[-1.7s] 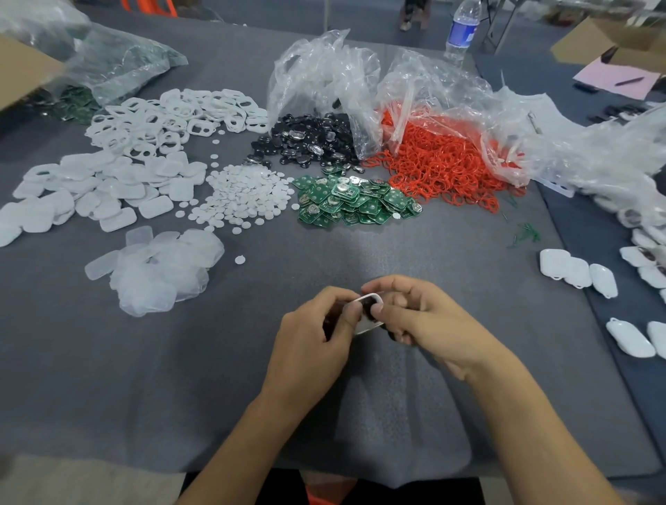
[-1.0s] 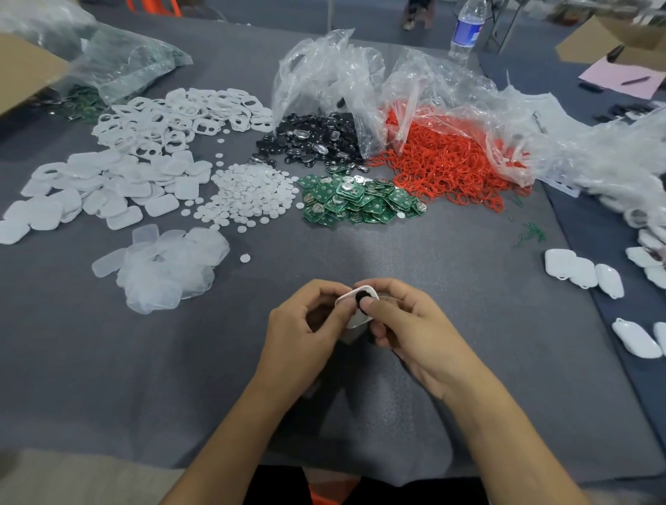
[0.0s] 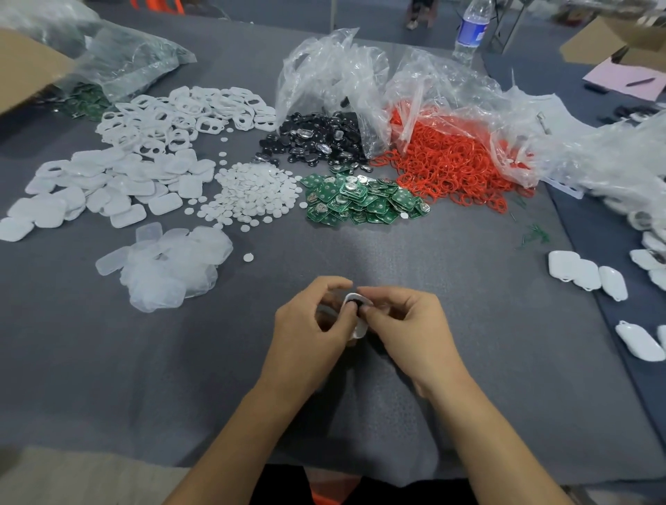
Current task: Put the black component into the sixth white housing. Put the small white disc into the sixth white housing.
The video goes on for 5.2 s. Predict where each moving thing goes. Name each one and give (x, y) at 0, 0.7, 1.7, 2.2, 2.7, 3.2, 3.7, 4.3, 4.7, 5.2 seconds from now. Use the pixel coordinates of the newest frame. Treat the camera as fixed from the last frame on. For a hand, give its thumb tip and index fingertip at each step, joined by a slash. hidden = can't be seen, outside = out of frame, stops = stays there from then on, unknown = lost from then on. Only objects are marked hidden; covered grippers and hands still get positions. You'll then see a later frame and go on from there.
white plastic housing: (357, 313) (366, 327) stops
black oval component: (356, 304) hidden hidden hidden (364, 319) stops
small white disc: (249, 257) (249, 257) (289, 265) (312, 270) (413, 324) (412, 321) (394, 325) (373, 328) stops
left hand: (355, 303)/(354, 295) (359, 313)/(356, 317) (251, 294)/(246, 290) (300, 282)/(306, 274) (386, 359)/(372, 284) (378, 346)/(365, 281) (378, 345)/(365, 283) (380, 346)/(364, 285) (382, 349)/(366, 288) (383, 356)/(371, 294)
right hand: (364, 309)/(354, 292) (375, 314)/(365, 300) (267, 257)/(255, 259) (317, 277)/(310, 269) (421, 332)/(414, 328) (416, 328)/(409, 321) (394, 332)/(394, 330) (370, 336)/(372, 338) (366, 336)/(374, 333) (372, 341)/(380, 320)

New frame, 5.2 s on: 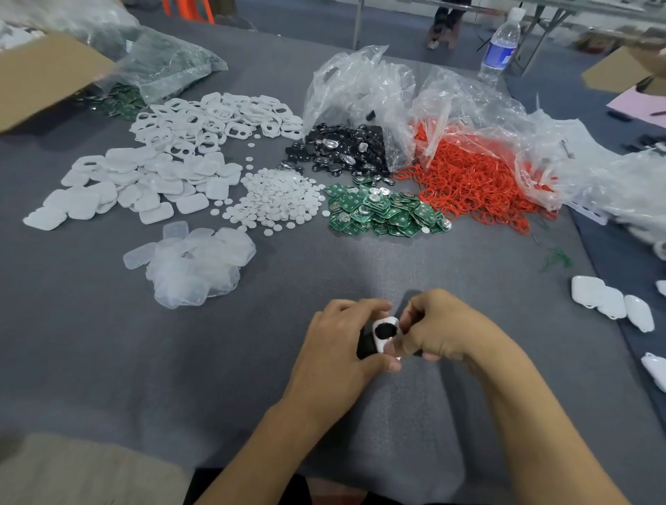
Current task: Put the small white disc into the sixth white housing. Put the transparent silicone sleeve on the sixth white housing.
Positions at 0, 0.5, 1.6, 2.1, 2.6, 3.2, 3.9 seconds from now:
white plastic housing: (386, 334) (385, 335) (387, 337) (391, 326) stops
left hand: (402, 370)/(393, 307) (399, 366)/(390, 314) (396, 362)/(390, 320) (402, 349)/(392, 288) (401, 344)/(393, 292) (393, 343)/(397, 291) (373, 325)/(372, 282)
right hand: (390, 354)/(400, 334) (389, 349)/(391, 337) (393, 346)/(403, 338) (415, 353)/(397, 345) (411, 355)/(392, 334) (409, 356)/(397, 331) (402, 341)/(389, 331)

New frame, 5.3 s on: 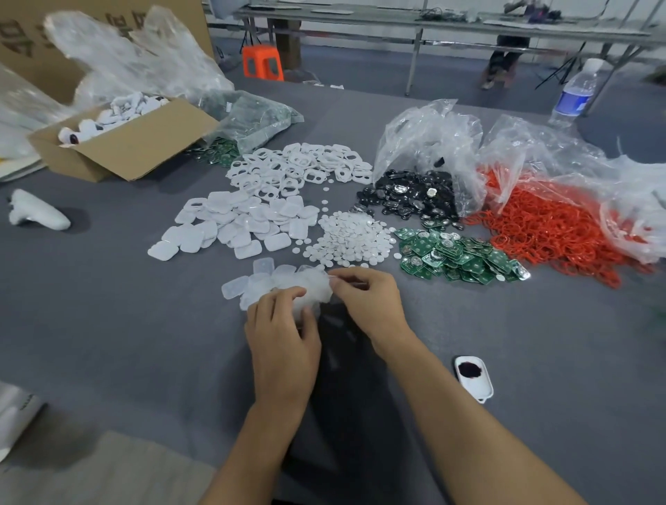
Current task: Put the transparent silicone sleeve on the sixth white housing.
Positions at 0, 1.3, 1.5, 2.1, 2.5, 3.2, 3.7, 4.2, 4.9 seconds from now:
transparent silicone sleeve: (321, 286) (520, 350) (517, 365) (508, 421) (475, 374) stops
left hand: (308, 310)/(303, 294) (489, 363)/(476, 339) (506, 376)/(492, 348) (495, 413)/(476, 366) (495, 402)/(454, 318) (491, 401)/(453, 320) (490, 402)/(471, 367) (491, 396)/(472, 361) (496, 407)/(471, 344)
right hand: (334, 277)/(329, 273) (537, 361)/(536, 342) (529, 383)/(527, 359) (519, 414)/(525, 416) (492, 362)/(490, 367) (479, 364)/(478, 367) (483, 375)/(473, 366) (490, 381)/(478, 361) (499, 375)/(483, 362)

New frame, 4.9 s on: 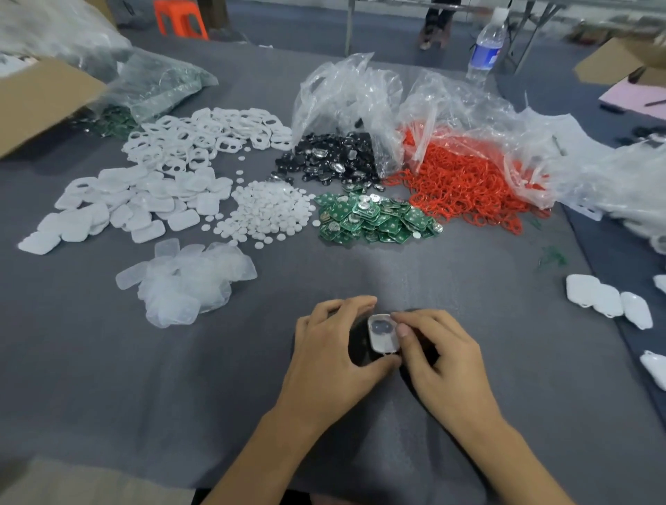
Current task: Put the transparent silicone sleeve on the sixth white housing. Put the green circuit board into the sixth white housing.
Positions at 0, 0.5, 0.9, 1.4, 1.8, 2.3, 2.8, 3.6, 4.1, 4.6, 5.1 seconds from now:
green circuit board: hidden hidden hidden hidden (378, 245) (403, 319) (431, 358) (437, 365) (399, 337) (386, 336) (386, 337)
left hand: (401, 357)/(378, 301) (361, 246)/(362, 232) (356, 212)/(354, 198) (367, 208)/(372, 198) (373, 257)/(377, 247) (401, 340)/(386, 302) (405, 363)/(375, 295) (401, 363)/(375, 300) (405, 362)/(374, 297) (401, 364)/(373, 298) (401, 366)/(373, 301)
right hand: (404, 327)/(391, 317) (376, 245)/(377, 227) (368, 217)/(374, 205) (387, 208)/(375, 200) (384, 258)/(383, 246) (406, 328)/(410, 302) (427, 375)/(433, 332) (442, 385)/(436, 366) (405, 355)/(403, 343) (389, 351)/(389, 339) (387, 349)/(387, 340)

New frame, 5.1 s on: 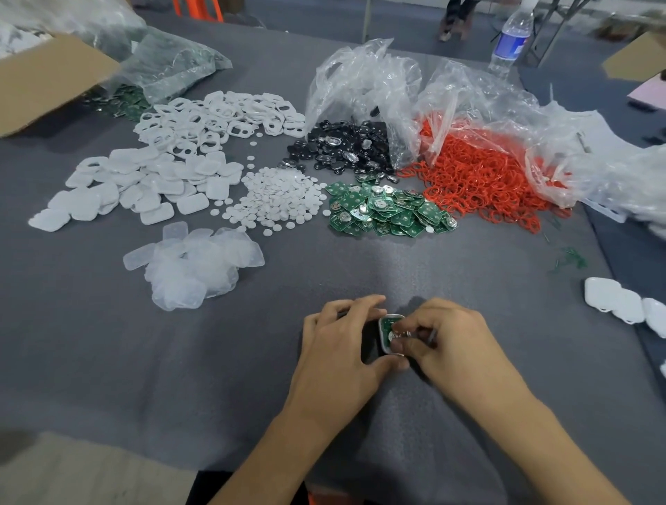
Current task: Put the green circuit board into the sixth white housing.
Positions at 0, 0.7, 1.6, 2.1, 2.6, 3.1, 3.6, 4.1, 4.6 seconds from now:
left hand: (408, 364)/(383, 296) (409, 362)/(387, 305) stops

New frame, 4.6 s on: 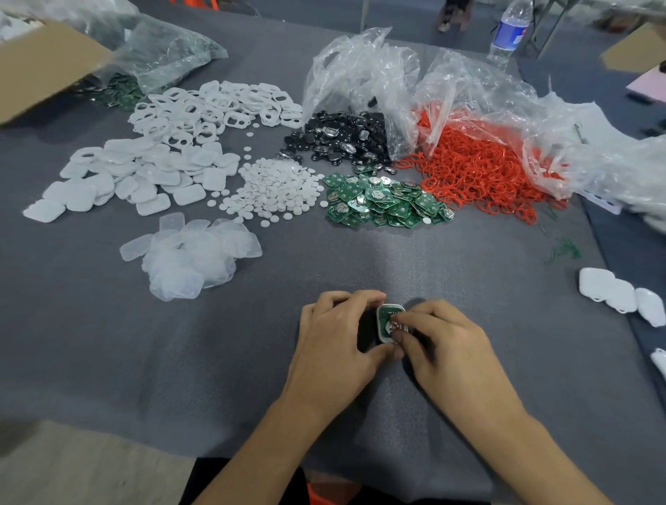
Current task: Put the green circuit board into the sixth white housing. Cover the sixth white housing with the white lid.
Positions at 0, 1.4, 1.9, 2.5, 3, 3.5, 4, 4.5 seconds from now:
white plastic lid: (189, 194) (189, 194) (189, 194) (164, 191) (141, 189) (289, 245) (378, 306) (381, 352)
left hand: (403, 350)/(383, 297) (410, 354)/(390, 293) (287, 270)/(288, 242) (138, 208)/(144, 207) (116, 184)/(114, 165) (258, 239)/(265, 222) (366, 309)/(367, 280) (389, 359)/(390, 314)
right hand: (399, 336)/(393, 323) (405, 332)/(397, 314) (298, 265)/(278, 247) (155, 194)/(149, 196) (143, 174)/(127, 174) (299, 246)/(287, 223) (408, 324)/(404, 286) (390, 382)/(393, 331)

